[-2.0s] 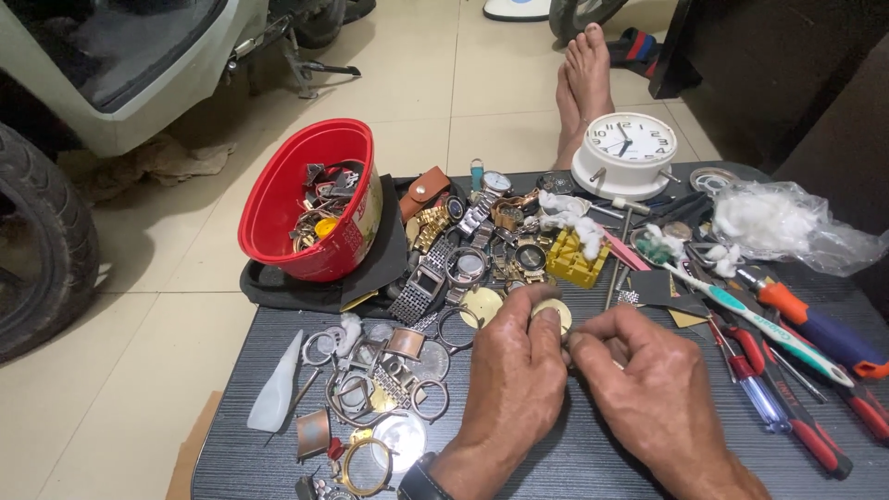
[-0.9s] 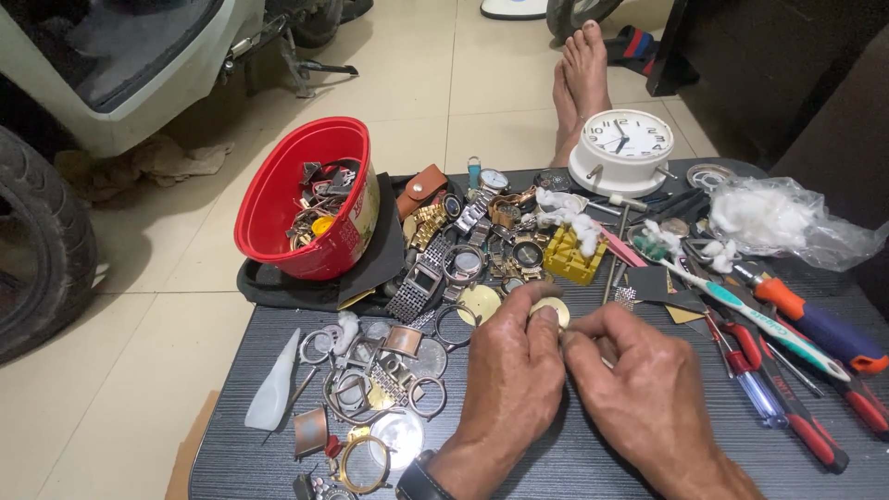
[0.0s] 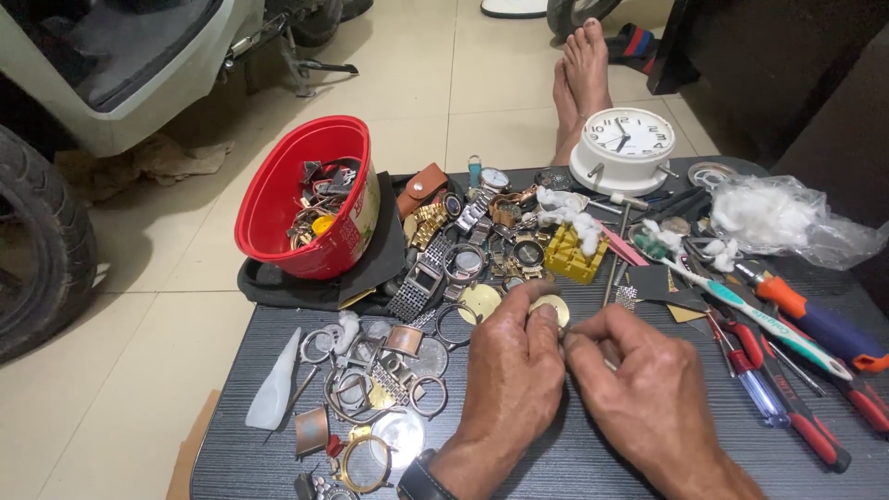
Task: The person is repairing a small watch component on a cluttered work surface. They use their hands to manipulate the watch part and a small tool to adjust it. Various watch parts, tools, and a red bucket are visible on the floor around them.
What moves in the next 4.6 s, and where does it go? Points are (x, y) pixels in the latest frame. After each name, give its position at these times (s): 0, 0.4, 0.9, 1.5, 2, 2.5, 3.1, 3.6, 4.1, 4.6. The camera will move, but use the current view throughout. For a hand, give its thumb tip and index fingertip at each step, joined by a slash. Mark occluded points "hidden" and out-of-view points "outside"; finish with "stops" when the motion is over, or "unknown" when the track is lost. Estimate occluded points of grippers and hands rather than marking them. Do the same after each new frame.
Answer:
right hand: (580, 346)/(576, 348) (580, 353)/(576, 352) (584, 344)/(580, 346) (584, 346)/(575, 344) (581, 345)/(578, 342) (583, 351)/(577, 348) (585, 339)/(581, 340) (584, 345)/(580, 347) (595, 347)/(592, 335) (584, 344)/(580, 343)

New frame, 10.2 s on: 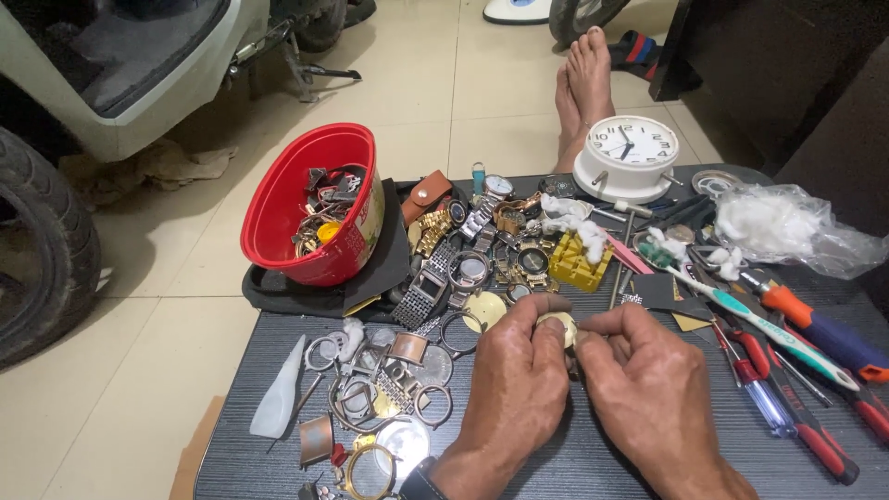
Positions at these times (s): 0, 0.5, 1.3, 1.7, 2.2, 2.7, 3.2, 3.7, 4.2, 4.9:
left hand: (554, 328)/(574, 309) (549, 321)/(552, 286) (555, 328)/(565, 311) (553, 327)/(563, 310) (553, 328)/(566, 311) (555, 329)/(567, 311) (554, 328)/(569, 310) (551, 327)/(564, 308) (547, 320)/(565, 301) (548, 321)/(558, 303)

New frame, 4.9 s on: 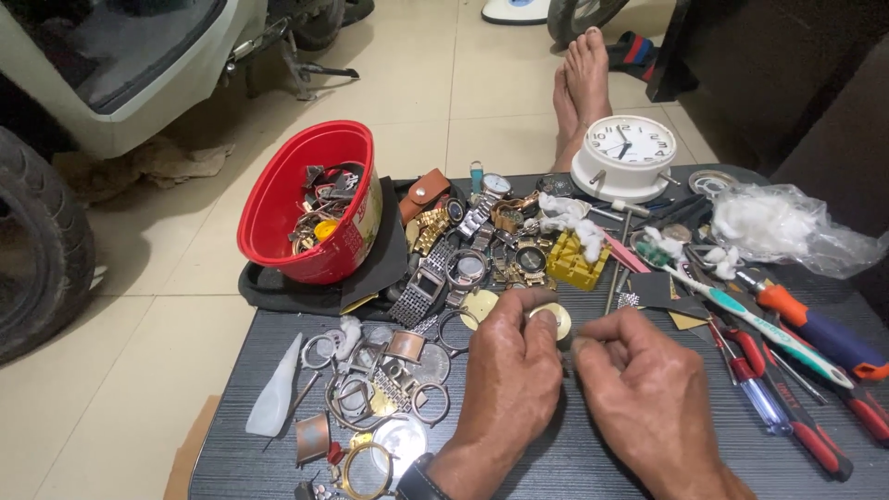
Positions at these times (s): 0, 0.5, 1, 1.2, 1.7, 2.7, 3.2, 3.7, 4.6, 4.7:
left hand: (546, 320)/(556, 302) (548, 323)/(563, 308) stops

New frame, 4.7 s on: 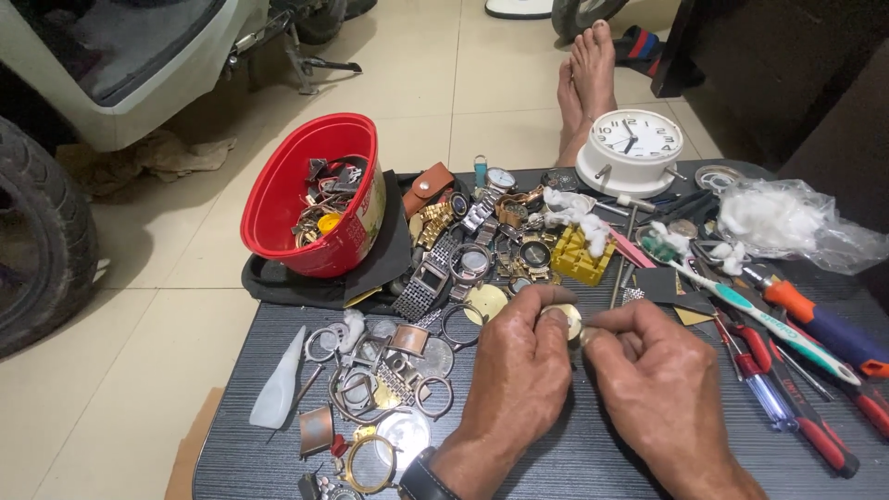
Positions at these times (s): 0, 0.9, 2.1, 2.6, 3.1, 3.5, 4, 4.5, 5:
left hand: (556, 317)/(574, 301) (556, 318)/(561, 300) (553, 322)/(562, 293) (554, 324)/(562, 288) (554, 323)/(562, 288) (553, 323)/(561, 289) (552, 320)/(556, 282) (553, 322)/(556, 284) (559, 322)/(567, 293)

